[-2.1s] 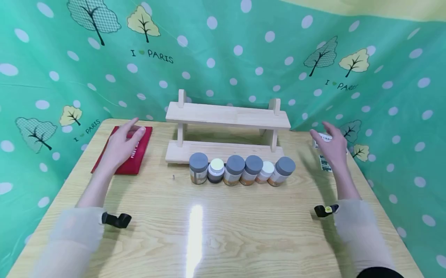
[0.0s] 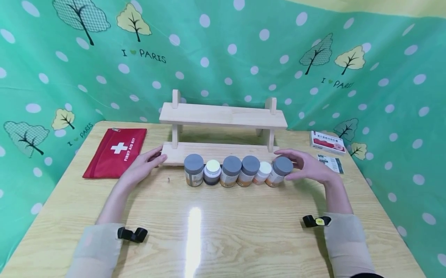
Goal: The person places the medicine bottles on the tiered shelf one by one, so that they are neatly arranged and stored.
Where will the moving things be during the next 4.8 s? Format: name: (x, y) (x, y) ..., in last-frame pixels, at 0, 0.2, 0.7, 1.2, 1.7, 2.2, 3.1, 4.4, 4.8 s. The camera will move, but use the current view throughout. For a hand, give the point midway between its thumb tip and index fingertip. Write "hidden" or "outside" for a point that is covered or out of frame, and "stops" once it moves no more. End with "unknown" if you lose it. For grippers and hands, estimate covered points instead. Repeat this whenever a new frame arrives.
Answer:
grey-capped bottle with orange and white label: (279, 171) (279, 171) (280, 171) (290, 168) (294, 155) (281, 128) (231, 91) (196, 96) (196, 96)
right hand: (279, 166) (278, 167) (280, 169) (292, 164) (297, 150) (282, 119) (228, 78) (190, 83) (190, 85)

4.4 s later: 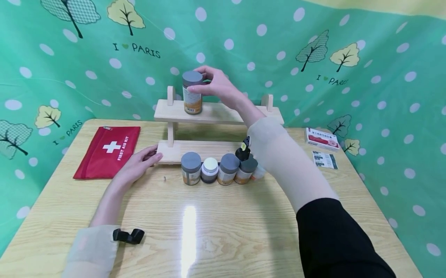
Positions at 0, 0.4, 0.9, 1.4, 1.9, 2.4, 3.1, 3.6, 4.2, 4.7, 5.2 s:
small white bottle with orange label: (259, 172) (259, 172) (259, 172) (259, 172) (259, 172) (259, 172) (259, 172) (260, 171) (260, 172) (263, 169) (268, 162)
right hand: (187, 80) (186, 82) (186, 76) (210, 75) (241, 91) (259, 126) (255, 158) (254, 168) (254, 168) (260, 166) (267, 158)

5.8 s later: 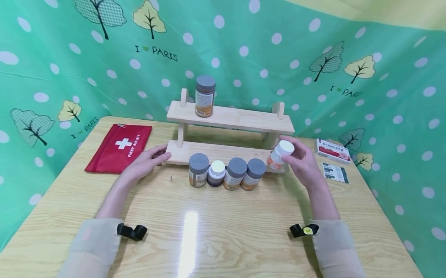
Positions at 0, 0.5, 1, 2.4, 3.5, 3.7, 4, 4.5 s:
small white bottle with orange label: (280, 154) (272, 132) (260, 111) (236, 102) stops
right hand: (278, 147) (272, 124) (257, 102) (232, 92) (232, 95) (237, 94) (250, 96) (268, 116)

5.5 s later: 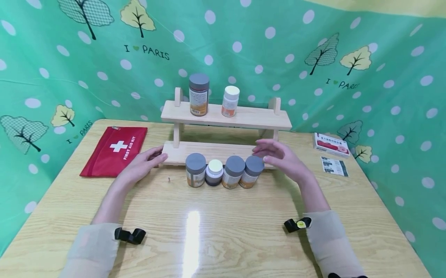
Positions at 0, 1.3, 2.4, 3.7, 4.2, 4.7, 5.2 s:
grey-capped bottle with orange and white label: (252, 172) (251, 172) (263, 159) (270, 100) (265, 101) stops
right hand: (257, 151) (248, 170) (261, 153) (269, 86) (263, 87) stops

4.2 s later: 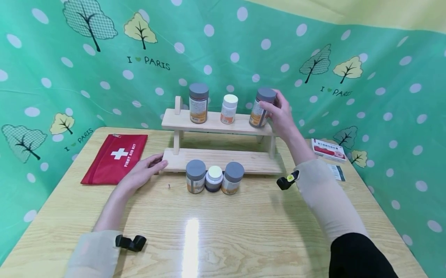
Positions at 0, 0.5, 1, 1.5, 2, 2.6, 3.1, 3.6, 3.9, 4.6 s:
right hand: (260, 95) (261, 96) (261, 97) (269, 98) (281, 116) (255, 145) (239, 159) (230, 172) (228, 176) (234, 171)

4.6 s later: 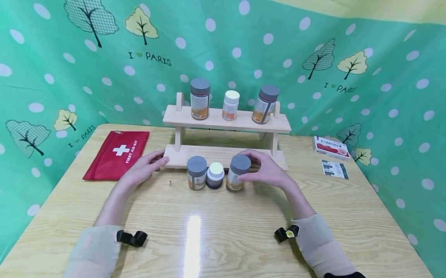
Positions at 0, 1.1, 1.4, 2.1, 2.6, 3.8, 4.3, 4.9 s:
grey-capped bottle with orange and white label: (238, 172) (262, 148) stops
right hand: (235, 168) (261, 139) (261, 139) (260, 139) (261, 139) (237, 133) (213, 153) (208, 170)

